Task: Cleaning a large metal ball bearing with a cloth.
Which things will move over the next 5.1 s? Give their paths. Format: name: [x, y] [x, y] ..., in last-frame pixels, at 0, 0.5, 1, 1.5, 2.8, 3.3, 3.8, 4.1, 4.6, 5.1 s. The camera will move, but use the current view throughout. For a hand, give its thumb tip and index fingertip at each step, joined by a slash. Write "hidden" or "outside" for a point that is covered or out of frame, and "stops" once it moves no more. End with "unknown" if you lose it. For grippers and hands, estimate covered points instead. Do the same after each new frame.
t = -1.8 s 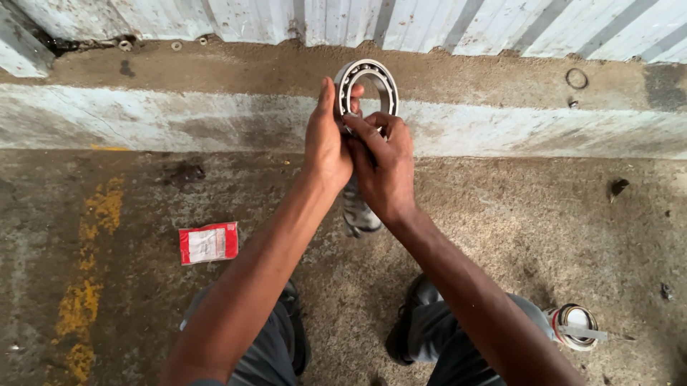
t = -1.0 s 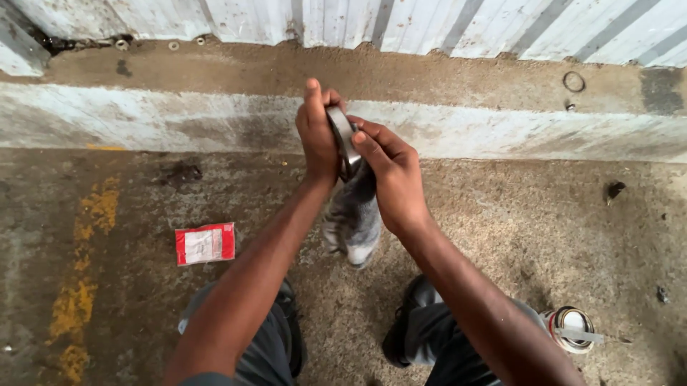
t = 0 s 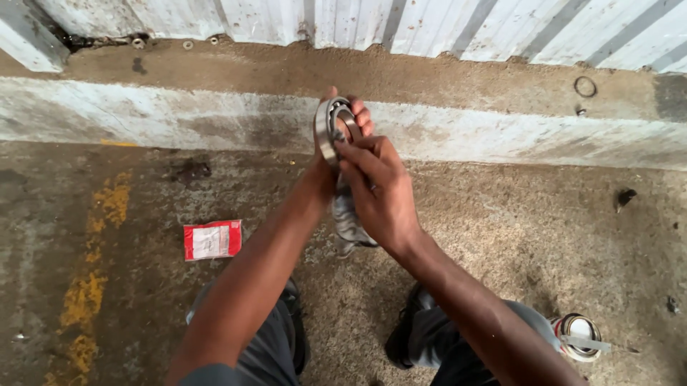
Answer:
large metal ball bearing: [338, 132] [355, 157] [358, 156] [354, 155] [363, 159] [366, 163] [361, 159] [364, 149] [365, 142] [365, 154]
grey cloth rag: [350, 214] [363, 210] [375, 198] [380, 206] [387, 222] [383, 217] [374, 217] [368, 211] [372, 214] [371, 217]
left hand: [329, 87]/[351, 109] [387, 127]/[400, 128] [372, 107]/[395, 132] [391, 120]/[400, 134] [394, 126]/[404, 137] [402, 123]/[406, 140] [393, 125]/[401, 136] [383, 127]/[396, 133] [389, 128]/[391, 144] [391, 138]/[397, 147]
right hand: [352, 162]/[344, 145] [375, 129]/[371, 126] [382, 131]/[381, 129] [365, 137]/[370, 132] [376, 137]/[372, 132] [387, 139]/[390, 132] [371, 136]/[378, 131] [371, 140]/[372, 132] [371, 145]/[370, 141] [373, 136]/[376, 133]

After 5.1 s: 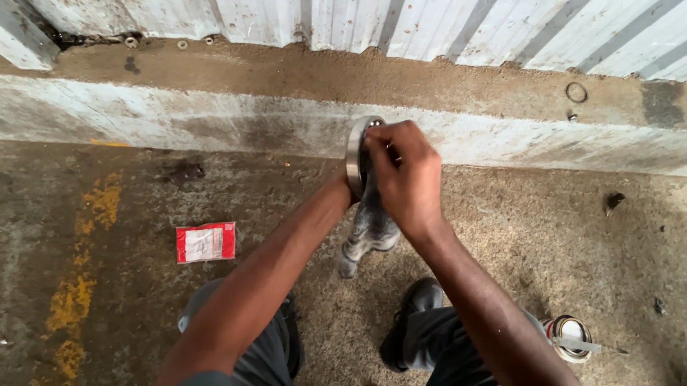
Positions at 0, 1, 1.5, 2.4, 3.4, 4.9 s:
large metal ball bearing: [364, 157] [361, 143] [352, 123] [327, 124] [325, 129] [329, 140]
grey cloth rag: [370, 220] [402, 209] [371, 206] [348, 211] [353, 203] [359, 202]
left hand: [390, 141]/[397, 150] [375, 100]/[390, 127] [358, 68]/[379, 111] [301, 77]/[334, 97] [288, 60]/[328, 90] [292, 61]/[329, 100]
right hand: [374, 139]/[377, 136] [396, 141]/[387, 134] [368, 154]/[358, 153] [342, 172]/[349, 153] [357, 175]/[353, 167] [371, 155]/[373, 148]

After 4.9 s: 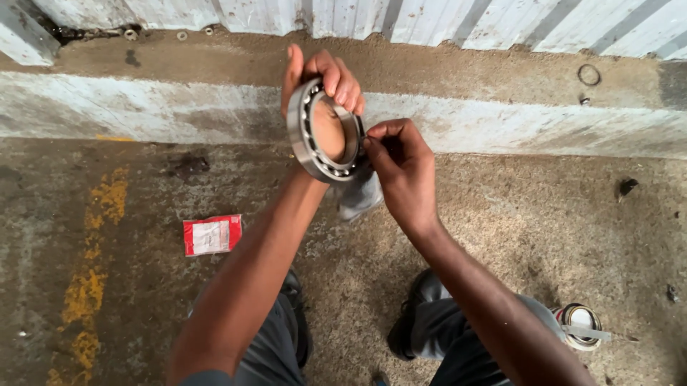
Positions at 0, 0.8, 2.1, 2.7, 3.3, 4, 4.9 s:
large metal ball bearing: [327, 131] [312, 120] [329, 135] [342, 154] [337, 146] [327, 139] [410, 132]
grey cloth rag: [360, 193] [350, 207] [358, 206] [371, 205] [372, 205] [370, 218] [407, 179]
left hand: [287, 49]/[326, 89] [276, 49]/[310, 84] [287, 61]/[321, 94] [308, 82]/[330, 105] [314, 75]/[339, 110] [293, 65]/[327, 103] [393, 96]/[401, 118]
right hand: [371, 145]/[373, 138] [355, 158]/[347, 153] [365, 160]/[364, 159] [368, 141]/[371, 138] [378, 141]/[377, 140] [360, 171]/[357, 165] [456, 118]/[463, 104]

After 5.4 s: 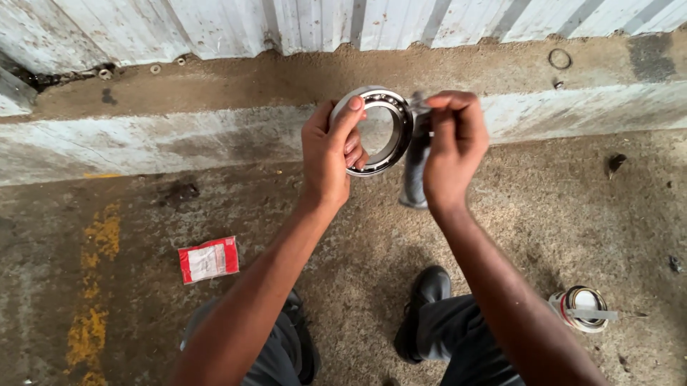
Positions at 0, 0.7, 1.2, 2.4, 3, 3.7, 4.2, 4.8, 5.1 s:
large metal ball bearing: [371, 131] [371, 130] [369, 133] [360, 126] [373, 143] [374, 150] stops
grey cloth rag: [415, 161] [395, 176] [411, 182] [410, 160] [408, 203] [395, 199] [398, 196] [397, 207] [399, 201]
left hand: [355, 102]/[358, 121] [361, 109]/[360, 123] [366, 114]/[365, 128] [338, 98]/[345, 116] [361, 111]/[367, 131] [374, 118]/[371, 138] [351, 113]/[360, 139] [356, 112]/[365, 138] [357, 118]/[367, 142]
right hand: [451, 109]/[439, 107] [406, 104]/[413, 104] [407, 105]/[422, 96] [428, 104]/[419, 93] [395, 109]/[401, 107] [390, 116]/[392, 110] [389, 121]/[389, 118] [389, 117]/[400, 114] [395, 119]/[400, 118]

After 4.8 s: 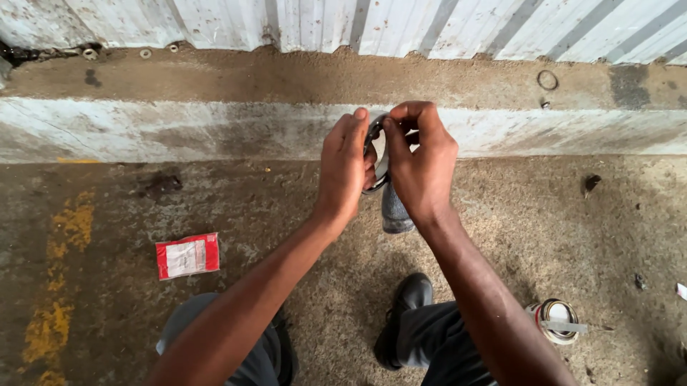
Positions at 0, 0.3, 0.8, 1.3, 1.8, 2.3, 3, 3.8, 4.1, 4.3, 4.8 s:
large metal ball bearing: [377, 153] [377, 154] [377, 154] [378, 136] [366, 126] [374, 141] [345, 115] [343, 108] [335, 106] [338, 104] [357, 121]
grey cloth rag: [395, 209] [396, 203] [402, 188] [408, 173] [403, 195] [401, 200] [424, 185] [384, 212] [415, 164] [431, 141] [405, 124]
left hand: [359, 112]/[366, 139] [359, 118]/[368, 143] [361, 117]/[370, 140] [329, 88]/[369, 119] [319, 80]/[350, 111] [379, 123]/[359, 97] [298, 88]/[354, 69] [293, 79]/[358, 56] [279, 76]/[348, 48] [278, 77]/[350, 50] [312, 87]/[377, 67]
right hand: [391, 120]/[402, 117] [396, 122]/[401, 121] [395, 116]/[400, 119] [432, 107]/[443, 112] [418, 108]/[411, 93] [392, 130]/[399, 113] [340, 167]/[336, 154] [383, 155]/[364, 150] [433, 122]/[425, 110] [444, 115]/[450, 95] [410, 128]/[407, 115]

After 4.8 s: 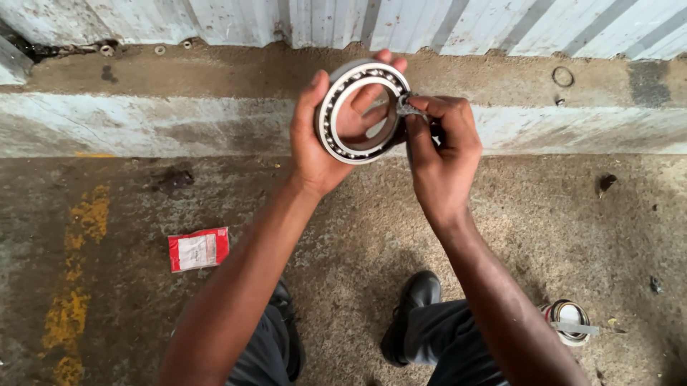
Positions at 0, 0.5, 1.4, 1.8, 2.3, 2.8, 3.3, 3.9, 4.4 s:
large metal ball bearing: [363, 112] [379, 126] [384, 128] [387, 130] [381, 132] [373, 125] [376, 128] [386, 137] [383, 134]
grey cloth rag: [412, 116] [416, 159] [470, 179] [494, 188] [453, 203] [415, 216] [407, 215] [398, 213] hidden
left hand: [318, 76]/[385, 57] [349, 94]/[409, 78] [361, 94]/[409, 81] [369, 98]/[413, 88] [360, 96]/[404, 90] [348, 89]/[396, 78] [354, 91]/[399, 83] [386, 146]/[401, 105] [387, 141]/[393, 95]
right hand: [417, 120]/[414, 106] [430, 108]/[435, 105] [417, 106]/[419, 100] [423, 103]/[426, 100] [409, 106]/[414, 99] [407, 114]/[405, 97] [407, 113]/[409, 100] [415, 112]/[412, 103] [403, 114]/[405, 109]

